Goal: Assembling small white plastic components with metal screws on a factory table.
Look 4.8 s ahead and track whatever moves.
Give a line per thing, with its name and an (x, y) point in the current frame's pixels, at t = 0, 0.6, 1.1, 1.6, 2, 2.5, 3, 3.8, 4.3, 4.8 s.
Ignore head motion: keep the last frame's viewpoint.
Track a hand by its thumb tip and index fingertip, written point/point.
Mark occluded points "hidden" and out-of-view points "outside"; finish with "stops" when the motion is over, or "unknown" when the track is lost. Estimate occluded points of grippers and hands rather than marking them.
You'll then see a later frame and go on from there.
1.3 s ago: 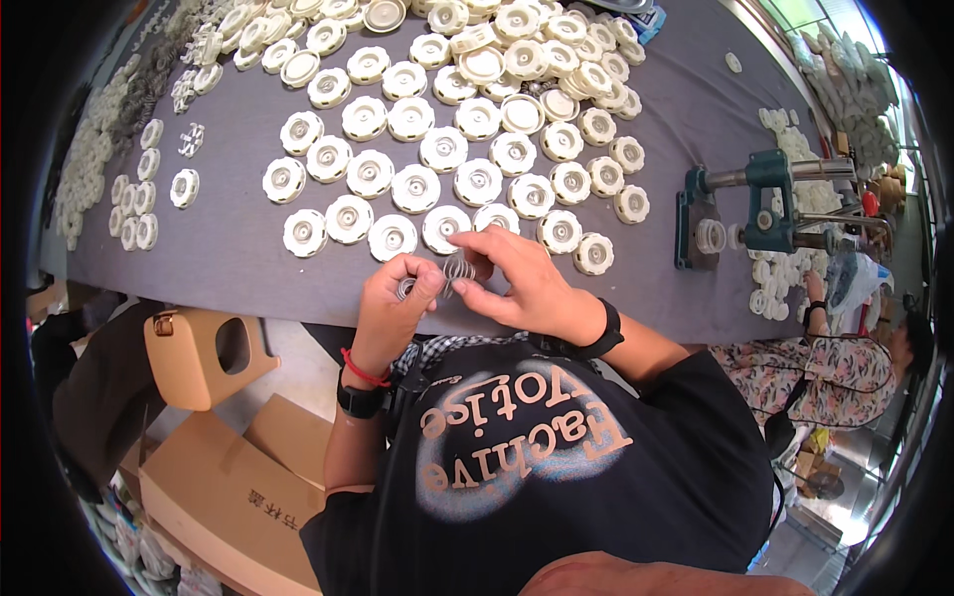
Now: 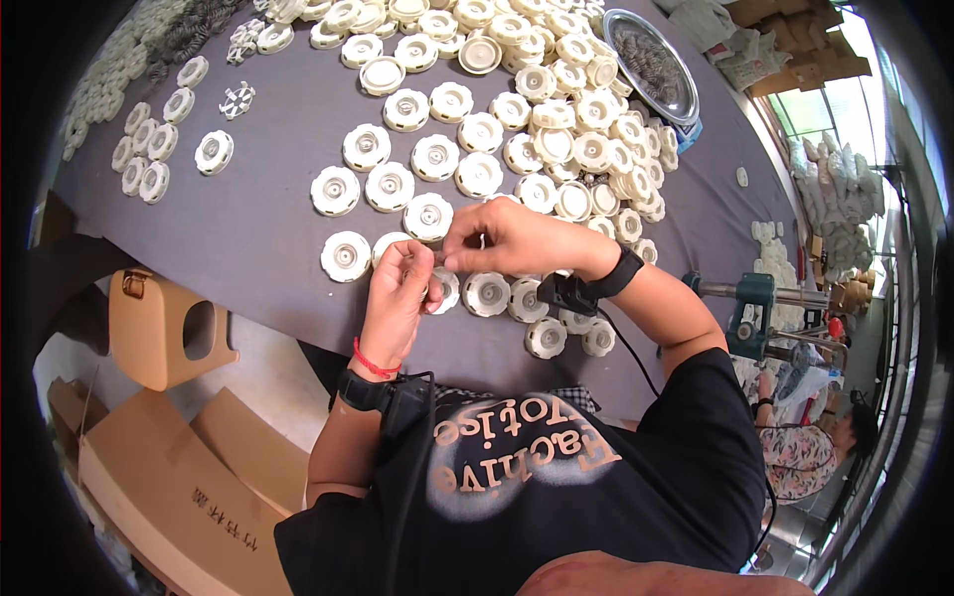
small metal coil spring: (444, 255) (489, 172) (480, 174) (437, 157) stops
small metal coil spring: hidden (431, 272) (429, 271) (430, 266) (426, 285) (459, 245) (452, 99) stops
small metal coil spring: hidden (423, 270) (423, 268) (421, 264) (418, 283) (381, 265) (392, 259) (488, 130) (475, 128) (480, 126)
left hand: (419, 250)/(429, 255) (432, 283)/(435, 251) (423, 279)/(426, 242) (428, 283)/(419, 278) (395, 254)/(416, 264) (357, 255)/(373, 259) (377, 269)/(388, 254) (396, 279)/(395, 259) (402, 296)/(394, 280) (437, 322)/(417, 278)
right hand: (452, 267)/(455, 262) (497, 178)/(503, 167) (494, 185)/(482, 168) (445, 263)/(429, 251) (451, 301)/(430, 285) (471, 251)/(457, 239) (461, 101)/(460, 94) (496, 133)/(494, 120) (483, 131)/(481, 126) (577, 317)/(615, 249)

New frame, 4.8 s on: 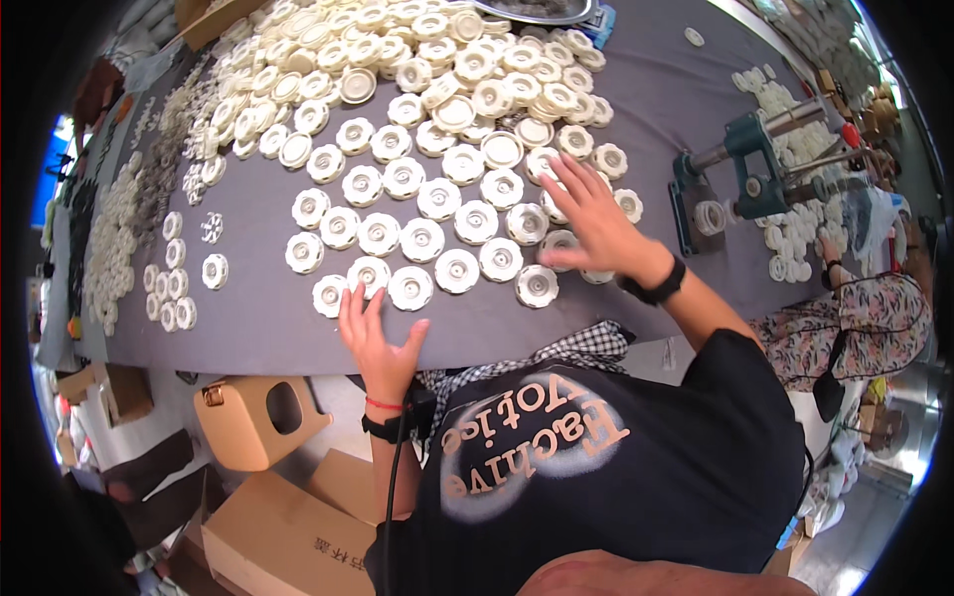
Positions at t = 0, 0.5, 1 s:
left hand: (419, 319)/(382, 292) (485, 318)/(440, 248) (443, 319)/(380, 266)
right hand: (543, 257)/(543, 175) (555, 303)/(546, 229) (503, 309)/(482, 241)

